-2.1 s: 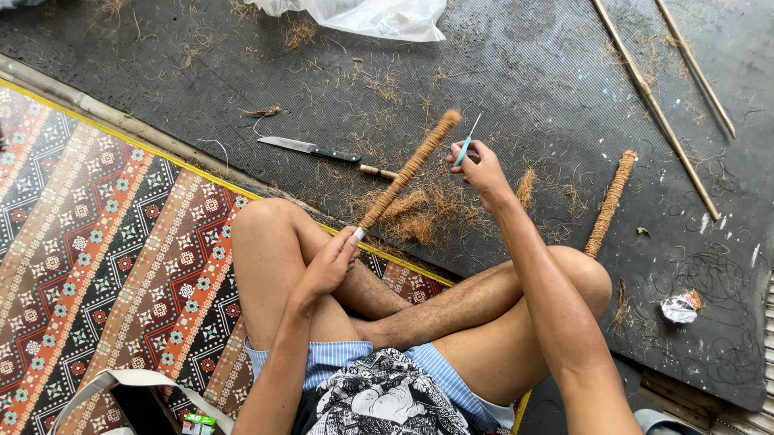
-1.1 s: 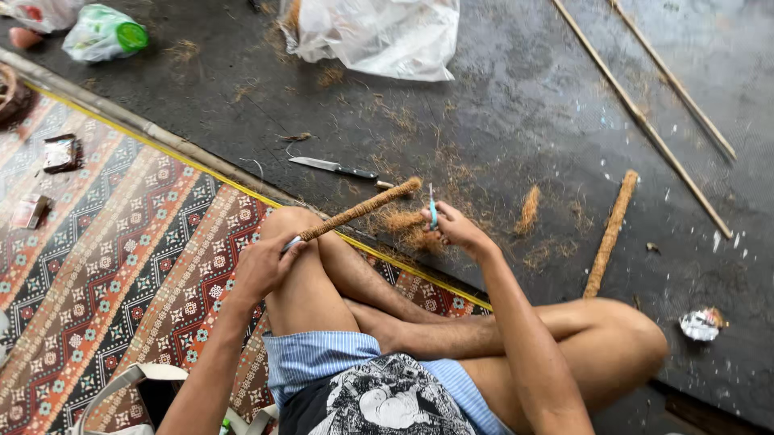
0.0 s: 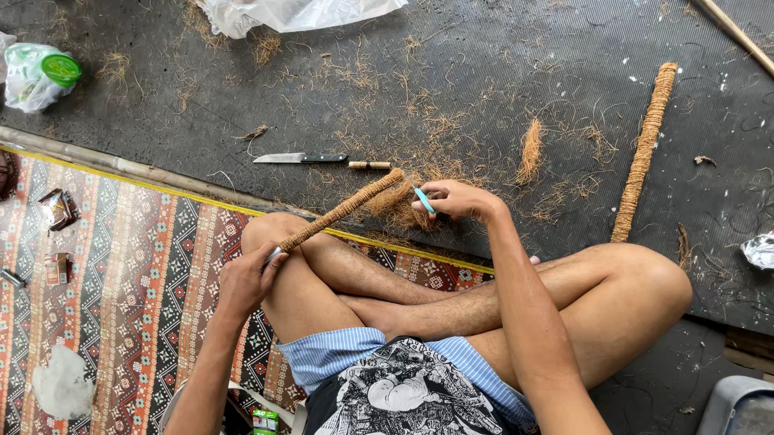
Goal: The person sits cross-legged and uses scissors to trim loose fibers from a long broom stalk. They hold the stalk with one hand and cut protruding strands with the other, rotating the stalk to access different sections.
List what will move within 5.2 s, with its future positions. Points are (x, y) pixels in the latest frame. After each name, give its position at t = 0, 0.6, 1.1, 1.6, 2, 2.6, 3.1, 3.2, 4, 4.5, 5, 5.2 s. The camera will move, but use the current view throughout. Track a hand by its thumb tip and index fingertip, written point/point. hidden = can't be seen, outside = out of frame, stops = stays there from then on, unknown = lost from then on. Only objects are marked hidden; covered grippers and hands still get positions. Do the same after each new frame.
coir-wrapped stalk with white end: (337, 213) (329, 205) stops
teal-handled scissors: (422, 197) (403, 185) (404, 178) (403, 181) (400, 181) (401, 179) (398, 176) (398, 177) (396, 184) stops
left hand: (284, 256)/(279, 248) (277, 247)/(277, 241) (277, 244)/(276, 240) (271, 242)/(273, 248) (271, 242)/(272, 252) (270, 242)/(273, 251) (270, 241)/(271, 252) (271, 242)/(272, 252) (279, 245)/(275, 244) (281, 248)/(271, 246) (274, 247)/(270, 249) (274, 247)/(272, 249)
right hand: (415, 206)/(421, 206) (399, 202)/(412, 173) (413, 183)/(414, 174) (408, 200)/(415, 174) (406, 197)/(409, 174) (406, 195)/(410, 167) (409, 187)/(410, 168) (409, 186)/(410, 170) (406, 200)/(409, 182) (411, 192)/(411, 183) (406, 201)/(411, 181) (406, 202)/(411, 185)

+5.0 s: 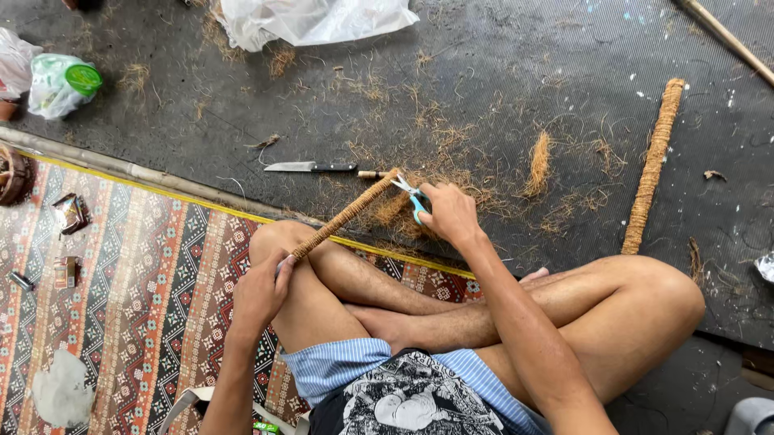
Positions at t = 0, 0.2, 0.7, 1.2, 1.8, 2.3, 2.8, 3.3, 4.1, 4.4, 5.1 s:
coir-wrapped stalk with white end: (342, 216) (342, 218) (341, 220) (340, 216) (349, 223) (402, 221) (371, 206) (368, 211) stops
teal-handled scissors: (412, 195) (412, 197) (415, 192) (408, 197) (422, 185) (456, 158) (444, 174) (439, 176) (441, 171) (444, 173) (433, 173)
left hand: (290, 259)/(286, 260) (290, 259)/(288, 260) (291, 258)/(288, 260) (289, 255)/(288, 255) (306, 266)/(304, 264) (368, 287)/(364, 275) (331, 259)/(327, 248) (327, 263)/(327, 247) (325, 261)/(321, 241) stops
right hand: (421, 214)/(425, 194) (420, 215)/(426, 198) (427, 204)/(425, 194) (416, 215)/(421, 200) (428, 205)/(435, 182) (441, 160)/(439, 157) (433, 186)/(435, 178) (434, 196)/(440, 175) (440, 198)/(449, 167) (444, 192)/(446, 175) (438, 196)/(444, 163)

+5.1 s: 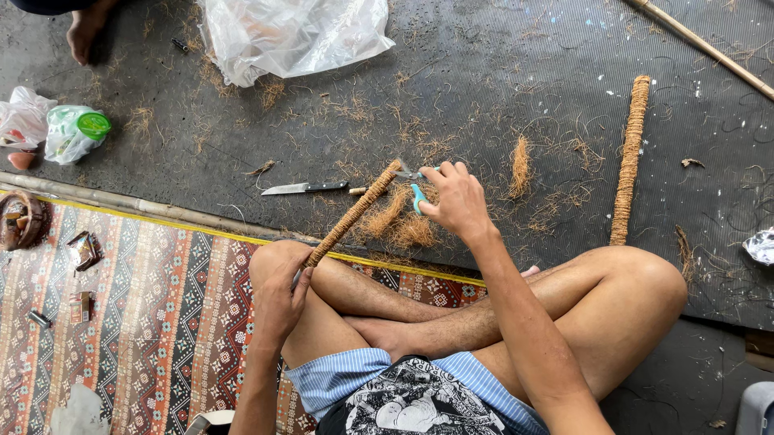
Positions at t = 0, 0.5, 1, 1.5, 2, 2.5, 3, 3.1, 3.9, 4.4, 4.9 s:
coir-wrapped stalk with white end: (348, 220) (350, 221) (349, 223) (417, 227) (438, 211) (458, 215) (444, 212) (445, 211) (495, 199) (434, 204) (423, 205)
teal-handled scissors: (415, 181) (415, 186) (415, 188) (422, 197) (445, 191) (465, 196) (451, 195) (452, 191) (514, 168) (480, 183) (493, 165)
black smartphone: hidden hidden hidden outside outside outside outside (224, 434) (242, 432) stops
left hand: (311, 268)/(309, 249) (311, 270)/(308, 251) (313, 273)/(312, 251) (387, 297)/(377, 268) (250, 434)/outside (248, 428)/outside (265, 417)/outside (261, 417)/outside (493, 261)/(500, 264) (406, 255)/(406, 249) (390, 262)/(383, 245)
right hand: (422, 203)/(425, 171) (425, 199)/(421, 179) (422, 200)/(421, 180) (410, 201)/(414, 202) (434, 190)/(438, 196) (457, 196)/(456, 209) (440, 191)/(443, 204) (442, 192)/(445, 203) (500, 168)/(501, 170) (486, 204)/(492, 176) (482, 186)/(502, 170)

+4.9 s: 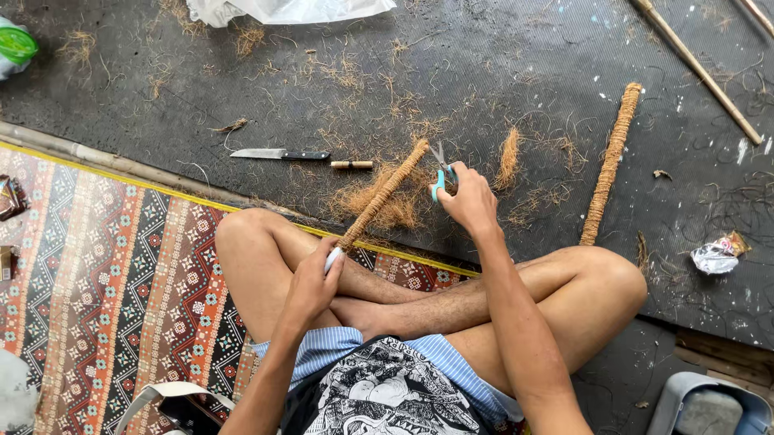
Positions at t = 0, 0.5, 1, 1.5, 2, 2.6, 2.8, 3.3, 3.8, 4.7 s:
coir-wrapped stalk with white end: (377, 202) (374, 203) (362, 199) (359, 198) (358, 199) (357, 201) (358, 203) (357, 197) stops
teal-handled scissors: (443, 169) (443, 168) (445, 167) (434, 167) (433, 170) (429, 170) stops
left hand: (342, 254)/(337, 237) (327, 257)/(325, 234) (310, 252)/(311, 231) (310, 252)/(308, 231) (310, 253)/(308, 234) (312, 254)/(310, 234) (313, 256)/(311, 235) (309, 250)/(307, 231) (307, 251)/(306, 229) (299, 251)/(299, 228)
right hand: (431, 188)/(451, 174) (433, 187)/(451, 164) (441, 183)/(447, 170) (440, 185)/(443, 159) (439, 184)/(440, 159) (434, 190)/(440, 160) (434, 189)/(436, 158) (431, 189)/(440, 162) (424, 190)/(436, 164) (430, 191)/(434, 163)

